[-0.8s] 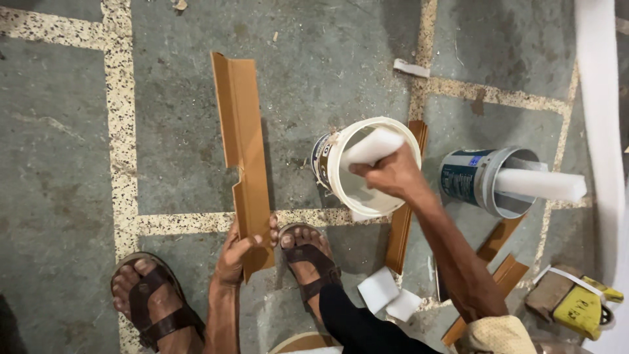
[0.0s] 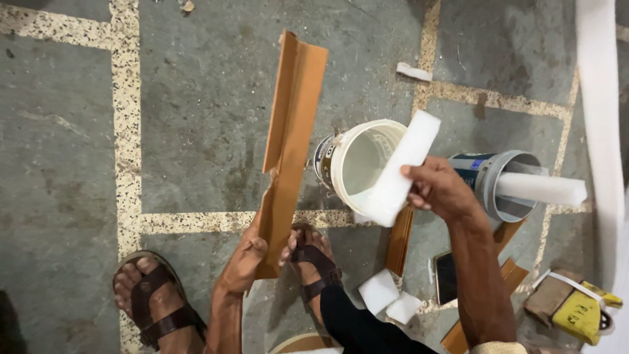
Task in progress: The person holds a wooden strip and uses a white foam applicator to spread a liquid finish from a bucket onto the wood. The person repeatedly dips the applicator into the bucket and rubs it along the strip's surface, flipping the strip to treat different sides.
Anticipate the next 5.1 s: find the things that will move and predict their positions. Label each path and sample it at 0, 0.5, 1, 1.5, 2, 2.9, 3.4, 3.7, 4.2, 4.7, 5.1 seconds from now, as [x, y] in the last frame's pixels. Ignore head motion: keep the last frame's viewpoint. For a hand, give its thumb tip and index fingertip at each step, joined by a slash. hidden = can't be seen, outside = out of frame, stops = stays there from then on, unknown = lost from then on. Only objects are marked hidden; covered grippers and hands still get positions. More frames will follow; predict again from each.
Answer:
notched brown wooden strip: [289, 157] [320, 161] [320, 156] [317, 155] [302, 153] [262, 157] [252, 167] [245, 181] stops
white foam applicator: [403, 167] [409, 139] [445, 63] [428, 58] [382, 88] [300, 148] [280, 117] [270, 173] [249, 73] [251, 113] [246, 40]
left hand: [257, 243]/[275, 197] [279, 254]/[296, 204] [277, 255]/[290, 205] [274, 256]/[290, 205] [266, 255]/[286, 203] [254, 238]/[266, 198] [247, 223]/[254, 191] [244, 216]/[258, 196] [239, 215]/[258, 205] [236, 215]/[259, 216] [233, 219]/[254, 220]
right hand: [408, 165]/[415, 182] [370, 134]/[378, 120] [401, 65]/[413, 47] [368, 76]/[374, 61] [327, 112]/[332, 107] [281, 170]/[275, 164] [265, 153]/[266, 150] [260, 201]/[265, 194] [245, 110]/[246, 104] [258, 145]/[248, 137] [248, 57]/[247, 53]

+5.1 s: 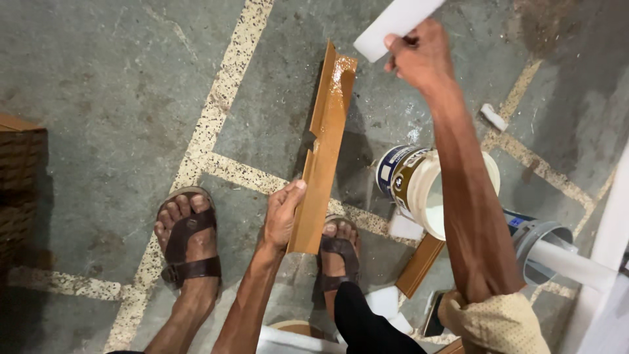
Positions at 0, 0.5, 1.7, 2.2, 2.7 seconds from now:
notched brown wooden strip: [325, 152] [323, 150] [313, 137] stops
white foam applicator: [398, 22] [377, 27] [390, 155] [358, 142] [393, 176]
left hand: [300, 183]/[316, 193] [301, 182]/[317, 186] [294, 176]/[313, 179] [304, 183]/[319, 188] [294, 180]/[314, 186]
right hand: [391, 38]/[389, 34] [368, 50]/[366, 48] [357, 183]/[354, 181] [324, 168]/[329, 153] [354, 197]/[363, 184]

